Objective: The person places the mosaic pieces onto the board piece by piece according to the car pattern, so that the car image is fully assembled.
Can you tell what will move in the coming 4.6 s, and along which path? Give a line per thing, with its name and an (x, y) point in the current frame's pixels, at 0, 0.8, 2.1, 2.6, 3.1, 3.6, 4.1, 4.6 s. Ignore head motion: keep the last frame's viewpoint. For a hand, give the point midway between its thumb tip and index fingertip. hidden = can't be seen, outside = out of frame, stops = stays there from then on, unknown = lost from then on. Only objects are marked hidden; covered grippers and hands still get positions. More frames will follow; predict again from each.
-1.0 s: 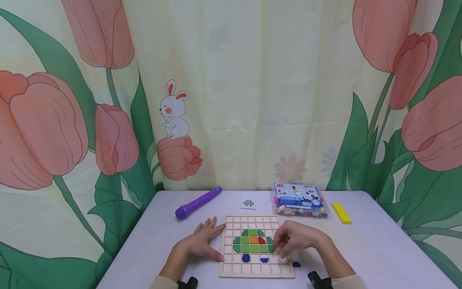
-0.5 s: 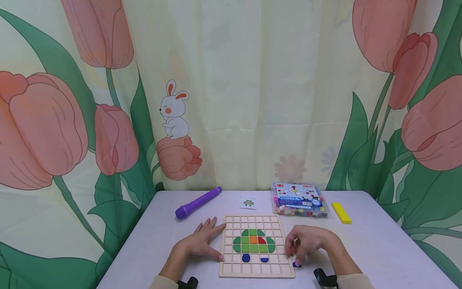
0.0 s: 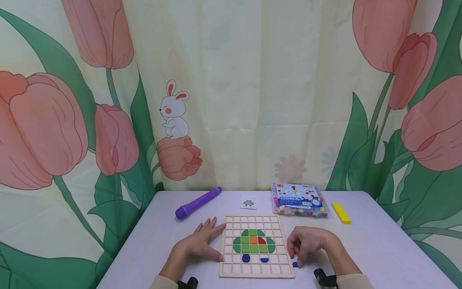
blue semicircle mosaic piece: (296, 264) (295, 256) (286, 237) (278, 231) (270, 233) (265, 241) (262, 247) (263, 252)
right hand: (297, 261) (298, 257) (290, 240) (280, 233) (273, 234) (267, 243) (265, 250) (264, 254)

